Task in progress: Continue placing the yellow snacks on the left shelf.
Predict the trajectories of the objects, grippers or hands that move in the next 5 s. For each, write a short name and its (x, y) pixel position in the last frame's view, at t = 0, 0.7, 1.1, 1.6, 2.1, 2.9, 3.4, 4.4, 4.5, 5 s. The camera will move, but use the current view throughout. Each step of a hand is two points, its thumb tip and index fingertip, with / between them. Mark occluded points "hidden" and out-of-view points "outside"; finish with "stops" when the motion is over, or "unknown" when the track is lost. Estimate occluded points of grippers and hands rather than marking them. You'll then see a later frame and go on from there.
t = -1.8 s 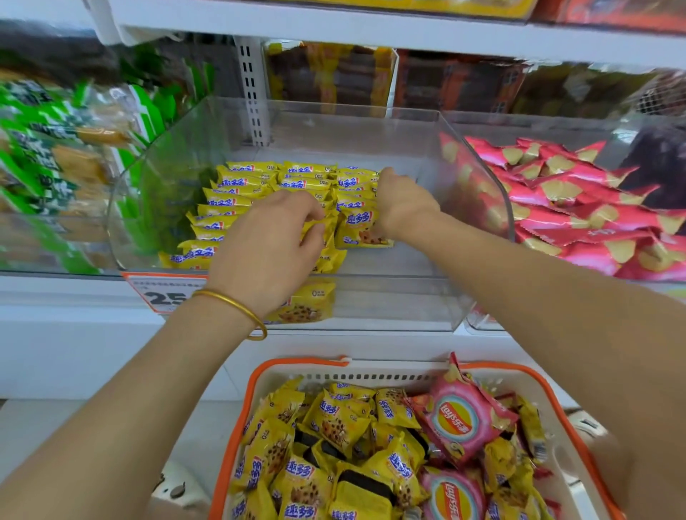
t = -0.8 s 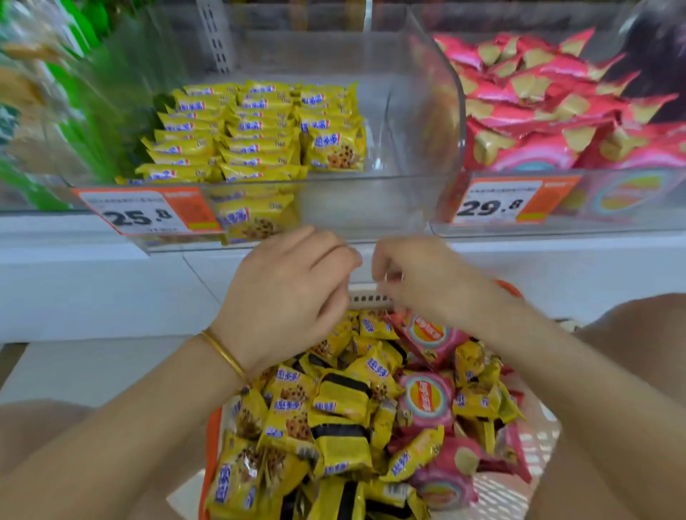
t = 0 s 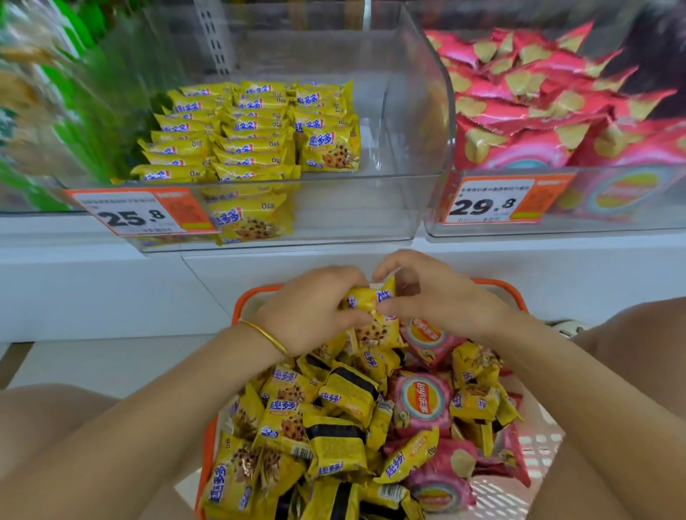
yellow cookie packet: (373, 313) (333, 158) (320, 157) (321, 151) stops
yellow cookie packet: (349, 393) (349, 393) (349, 393) (349, 393) (353, 370) (333, 102) (322, 160) stops
yellow cookie packet: (408, 456) (408, 456) (408, 456) (408, 456) (408, 456) (408, 456) (408, 456) (408, 456) (411, 461) (398, 384)
left hand: (375, 310)/(373, 285) (280, 135)/(277, 141) (277, 134)/(276, 146) (301, 162)/(303, 160) (334, 295)/(333, 301) (291, 148)/(277, 115) (285, 178)/(276, 172) (350, 303)/(357, 297) (361, 315)/(363, 309) (390, 368)/(381, 353)
right hand: (374, 309)/(373, 283) (349, 158)/(353, 109) (323, 158)/(345, 117) (337, 133)/(346, 97) (358, 389)/(362, 363) (339, 136)/(353, 104) (336, 166)/(336, 126) (418, 438)/(405, 402) (434, 460)/(424, 429) (413, 368)/(418, 367)

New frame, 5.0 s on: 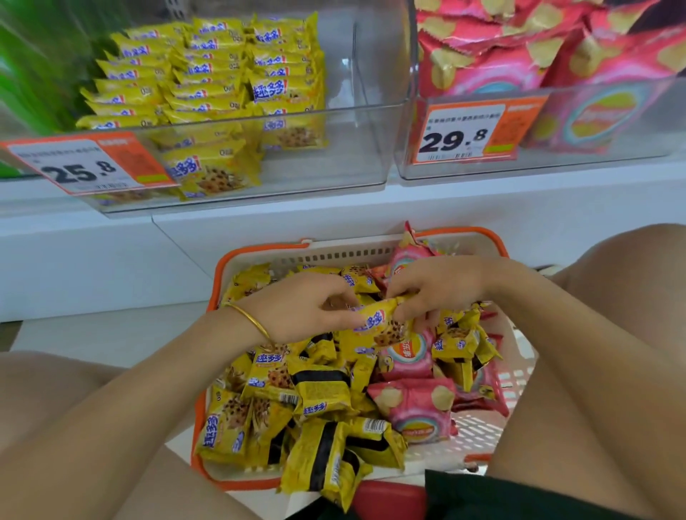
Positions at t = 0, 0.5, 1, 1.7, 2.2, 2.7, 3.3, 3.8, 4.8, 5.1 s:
yellow cookie packet: (370, 325) (315, 92) (299, 121) (288, 129) (278, 100) stops
yellow cookie packet: (357, 311) (357, 311) (357, 311) (357, 311) (357, 311) (351, 303) (309, 149) (297, 141) (284, 133) (284, 133)
yellow cookie packet: hidden hidden hidden hidden hidden hidden (349, 300) (349, 300) (356, 301) (345, 285)
left hand: (366, 314)/(360, 302) (256, 77)/(247, 44) (228, 91)/(235, 121) (222, 87)/(234, 127) (273, 212)/(280, 209) (320, 263)/(319, 264) (290, 135)/(283, 95) (229, 107)/(236, 93) (308, 235)/(312, 241) (337, 272)/(339, 231)
right hand: (391, 313)/(396, 313) (308, 115)/(324, 68) (303, 118)/(307, 97) (293, 118)/(294, 84) (312, 174)/(301, 154) (360, 297)/(365, 294) (316, 165)/(328, 119) (285, 143)/(279, 107) (383, 298)/(378, 298) (364, 269)/(359, 272)

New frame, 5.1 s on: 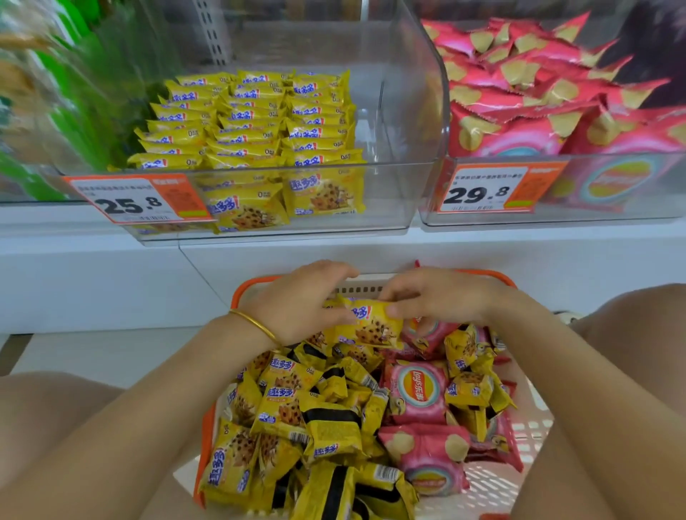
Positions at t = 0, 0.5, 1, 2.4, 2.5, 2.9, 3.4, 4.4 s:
yellow cookie packet: (364, 324) (352, 78) (328, 201) (322, 204) stops
yellow cookie packet: (367, 314) (367, 314) (367, 314) (365, 319) (364, 310) (358, 307) (326, 73) (341, 81)
left hand: (357, 310)/(360, 270) (266, 60)/(273, 55) (310, 143)/(297, 170) (338, 284)/(342, 291) (347, 289)/(347, 284) (355, 294)/(354, 267) (297, 106)/(281, 82) (314, 138)/(325, 120)
right hand: (384, 309)/(378, 311) (358, 81)/(358, 40) (326, 157)/(339, 161) (381, 335)/(381, 332) (378, 303)/(382, 311) (382, 277)/(368, 262) (308, 82)/(331, 76) (370, 80)/(352, 58)

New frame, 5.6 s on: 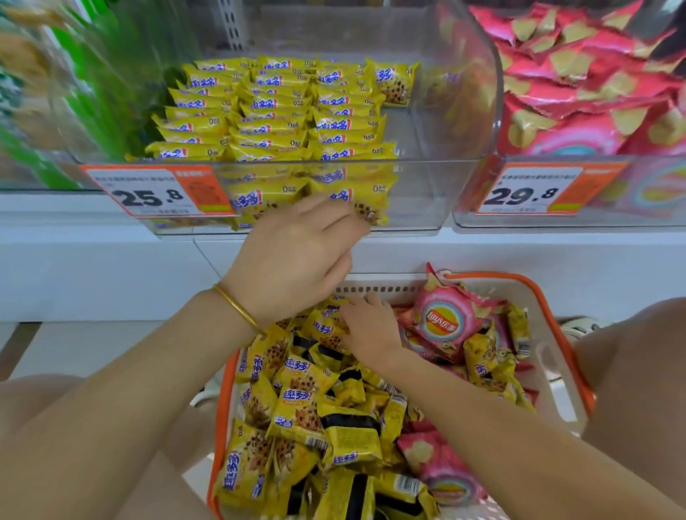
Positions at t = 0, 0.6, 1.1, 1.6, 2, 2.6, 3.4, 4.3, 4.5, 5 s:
yellow cookie packet: (329, 325) (421, 158) (404, 104) (393, 99) (394, 94) (392, 85) stops
yellow cookie packet: hidden (336, 323) (336, 323) (336, 323) (336, 323) (338, 322) (390, 287) (407, 125) (395, 102) (395, 100)
left hand: (340, 238)/(357, 230) (336, 102)/(332, 101) (336, 127)/(328, 144) (333, 130)/(328, 144) (333, 128)/(325, 140) (332, 200)/(344, 149) (396, 241)/(363, 220) (361, 156)/(349, 155) (358, 157)/(348, 156) (352, 160)/(353, 142)
right hand: (347, 325)/(344, 317) (446, 129)/(413, 158) (393, 59)/(387, 45) (397, 69)/(384, 59) (407, 76)/(392, 50) (346, 322)/(347, 321) (414, 286)/(409, 273) (398, 77)/(392, 68) (402, 71)/(391, 57) (410, 40)/(391, 43)

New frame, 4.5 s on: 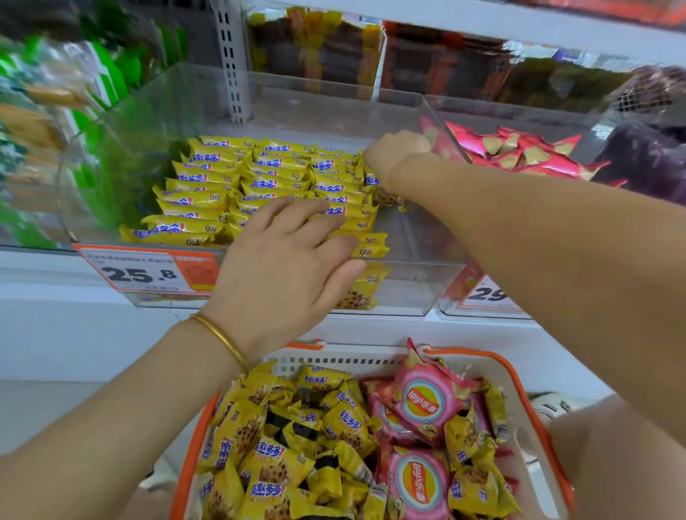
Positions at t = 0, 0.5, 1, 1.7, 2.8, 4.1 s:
yellow cookie packet: (323, 378) (323, 378) (316, 382) (335, 380) (392, 201) (390, 204)
left hand: (356, 254)/(343, 244) (352, 258)/(351, 237) (299, 363)/(295, 364) (338, 308)/(342, 303) (373, 258)/(353, 241) (331, 357)/(333, 352)
right hand: (392, 167)/(381, 154) (402, 151)/(384, 149) (335, 386)/(326, 370) (336, 368)/(345, 371) (386, 198)/(380, 170) (352, 428)/(357, 403)

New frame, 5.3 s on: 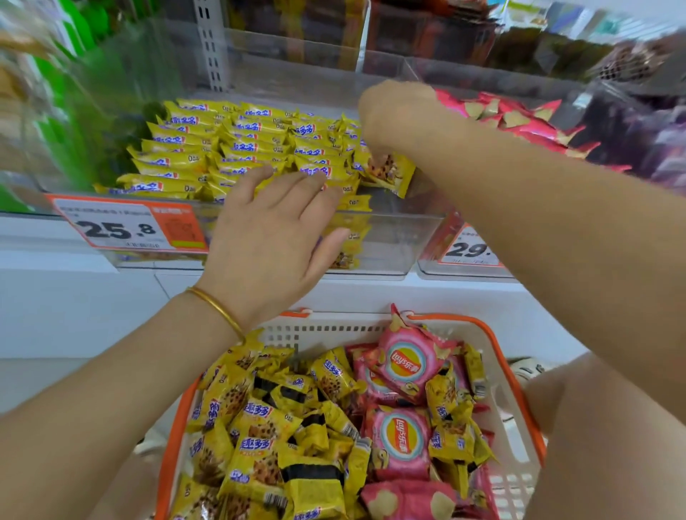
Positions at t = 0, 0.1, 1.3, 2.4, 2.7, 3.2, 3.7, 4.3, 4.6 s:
yellow cookie packet: (334, 374) (334, 374) (334, 374) (400, 284) (389, 161) (376, 176) (375, 188) stops
left hand: (342, 219)/(325, 187) (343, 219)/(325, 187) (316, 294)/(328, 272) (338, 188)/(330, 174) (347, 196)/(329, 186) (343, 212)/(323, 198) (337, 220)/(339, 196) (308, 334)/(315, 327) (335, 350)/(334, 345)
right hand: (375, 130)/(373, 109) (383, 125)/(380, 109) (365, 300)/(343, 297) (375, 268)/(421, 272) (383, 124)/(392, 124) (367, 173)/(361, 146) (398, 141)/(379, 139) (333, 407)/(340, 392) (336, 394)/(341, 386)

